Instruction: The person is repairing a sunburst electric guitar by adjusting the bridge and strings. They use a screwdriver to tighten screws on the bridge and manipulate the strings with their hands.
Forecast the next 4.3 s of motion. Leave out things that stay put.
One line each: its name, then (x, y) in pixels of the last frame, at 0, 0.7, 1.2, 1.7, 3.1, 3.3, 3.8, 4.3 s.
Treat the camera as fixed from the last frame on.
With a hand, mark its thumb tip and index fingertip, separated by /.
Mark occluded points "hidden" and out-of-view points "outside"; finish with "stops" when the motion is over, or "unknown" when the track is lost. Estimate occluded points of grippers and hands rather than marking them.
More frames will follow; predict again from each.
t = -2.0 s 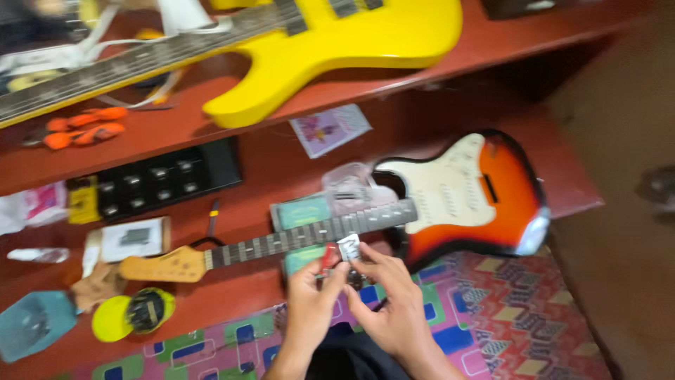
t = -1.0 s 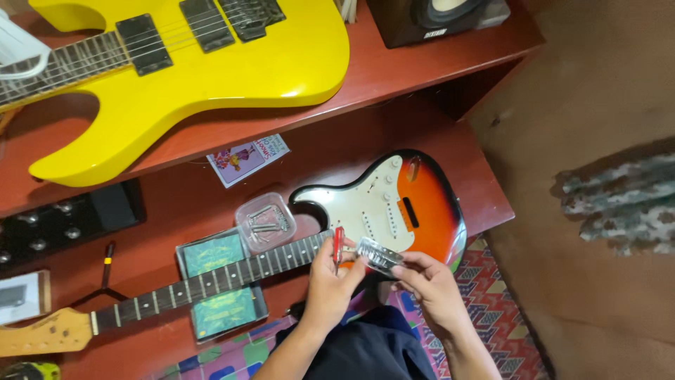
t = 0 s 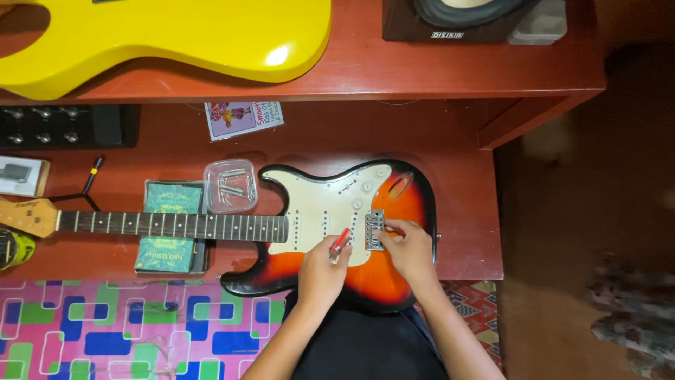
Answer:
red-handled screwdriver: (341, 242) (343, 244) (346, 242) (350, 243) (295, 254) (301, 254) (321, 257) (320, 257)
left hand: (349, 248)/(348, 243) (349, 251)/(350, 242) (350, 247)/(351, 241) (351, 248)/(355, 239) (298, 260)/(293, 244) (303, 260)/(298, 245) (326, 260)/(320, 252) (322, 261)/(319, 252)
right hand: (376, 232)/(383, 220) (378, 235)/(384, 225) (378, 236)/(384, 229) (376, 234)/(388, 217) (383, 237)/(388, 222) (381, 239)/(387, 221) (388, 243)/(390, 224) (387, 241)/(392, 224)

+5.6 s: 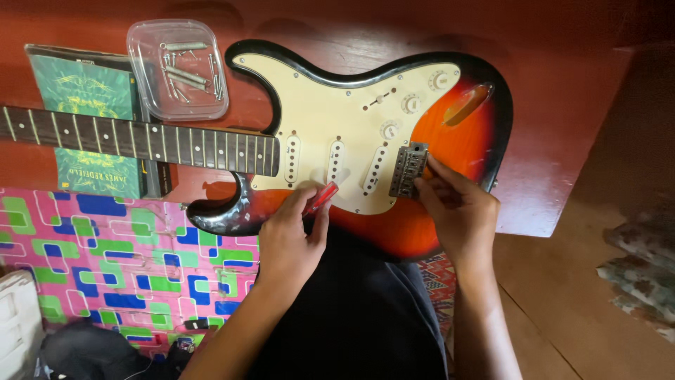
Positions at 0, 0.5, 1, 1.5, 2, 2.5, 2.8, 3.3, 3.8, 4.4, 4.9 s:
red-handled screwdriver: (324, 196) (348, 220) (365, 219) (362, 221) (330, 208) (329, 209) (329, 208) (328, 209) (329, 207) (330, 207) (252, 211)
left hand: (329, 203)/(324, 193) (354, 226)/(354, 209) (367, 227)/(368, 209) (367, 230)/(367, 212) (334, 221)/(333, 201) (333, 219)/(330, 201) (333, 220)/(329, 202) (332, 220)/(330, 203) (333, 218)/(330, 200) (334, 218)/(330, 200) (260, 224)/(262, 203)
right hand: (418, 185)/(430, 161) (415, 184)/(427, 158) (414, 186)/(428, 159) (428, 185)/(434, 165) (401, 184)/(429, 160) (402, 181)/(431, 157) (403, 181)/(431, 158) (402, 181)/(431, 157) (400, 182)/(430, 158) (410, 189)/(443, 166) (321, 217)/(334, 195)

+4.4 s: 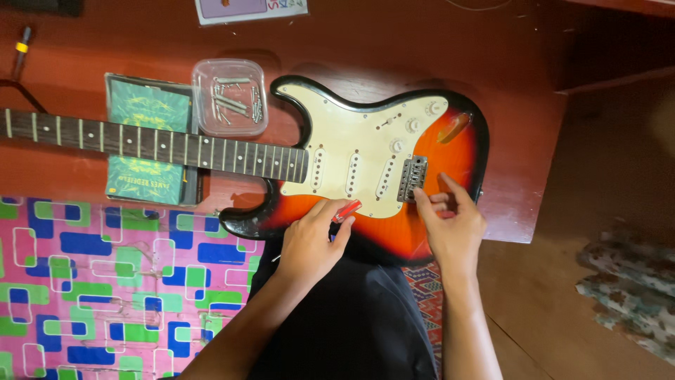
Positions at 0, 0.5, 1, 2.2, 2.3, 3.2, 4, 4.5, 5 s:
red-handled screwdriver: (348, 210) (287, 206) (136, 195) (96, 175) (99, 175) (103, 181) (16, 179) outside outside
small silver screw: hidden hidden hidden hidden hidden hidden (187, 95) outside outside
left hand: (352, 219)/(348, 205) (295, 216)/(295, 199) (134, 208)/(148, 185) (91, 183)/(108, 165) (93, 182)/(112, 167) (100, 189)/(117, 172) (12, 185)/(35, 184) outside outside
right hand: (415, 194)/(441, 176) (345, 213)/(356, 194) (151, 210)/(164, 194) (278, 110)/(282, 113) (276, 108)/(279, 110) (267, 98)/(275, 99) (177, 98)/(197, 103) outside outside

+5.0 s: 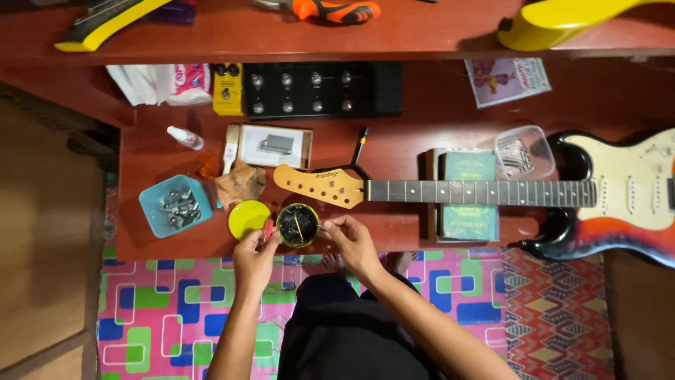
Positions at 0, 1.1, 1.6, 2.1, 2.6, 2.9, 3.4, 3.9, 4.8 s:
red-handled screwdriver: (267, 229) (548, 247) (663, 238) outside outside outside outside (528, 170) (454, 161)
yellow jar of black grease: (297, 225) (590, 241) outside outside outside outside outside (543, 157) (474, 163)
small silver screw: (321, 227) (623, 243) hidden hidden hidden hidden hidden hidden hidden
left hand: (278, 236)/(276, 231) (563, 253)/(553, 239) outside/(674, 231) outside outside outside outside (545, 170)/(534, 164) (464, 162)/(454, 162)
right hand: (325, 223)/(324, 225) (631, 247)/(622, 247) outside outside outside outside outside (583, 154)/(574, 153) (506, 164)/(502, 161)

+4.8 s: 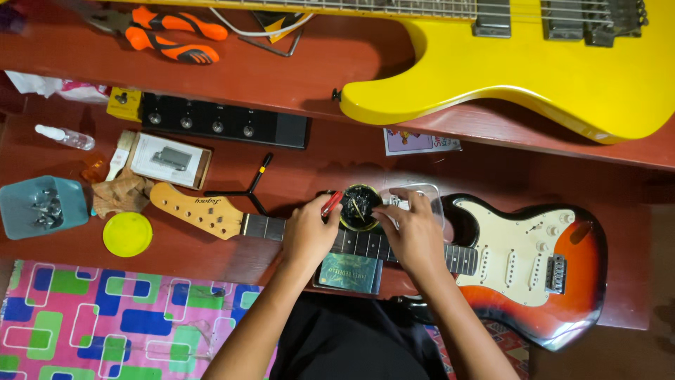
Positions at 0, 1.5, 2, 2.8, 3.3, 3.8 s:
red-handled screwdriver: (332, 203) (330, 224) (385, 236) (503, 298) (493, 294) (497, 292)
small silver screw: hidden (390, 210) (460, 244) (555, 291) stops
left hand: (339, 206)/(336, 203) (339, 230)/(336, 222) (393, 241)/(390, 231) (514, 305)/(507, 291) (504, 300)/(497, 287) (508, 300)/(503, 284)
right hand: (380, 215)/(379, 212) (394, 216)/(389, 205) (452, 247)/(461, 230) (559, 292)/(562, 291) (552, 292)/(553, 289) (550, 293)/(557, 290)

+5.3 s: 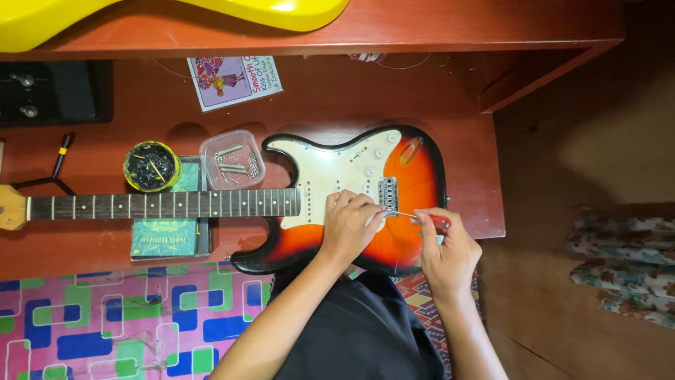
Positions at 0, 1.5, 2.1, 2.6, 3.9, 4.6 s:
red-handled screwdriver: (435, 222) (414, 206) (418, 202) (421, 199) (413, 198) (420, 199)
left hand: (383, 215)/(382, 211) (418, 213)/(423, 202) (420, 210)/(425, 196) (421, 206)/(427, 194) (419, 203)/(428, 181) (421, 207)/(428, 197)
right hand: (422, 212)/(420, 212) (414, 218)/(407, 204) (417, 213)/(412, 209) (414, 212)/(413, 204) (417, 211)/(420, 196) (416, 208)/(414, 197)

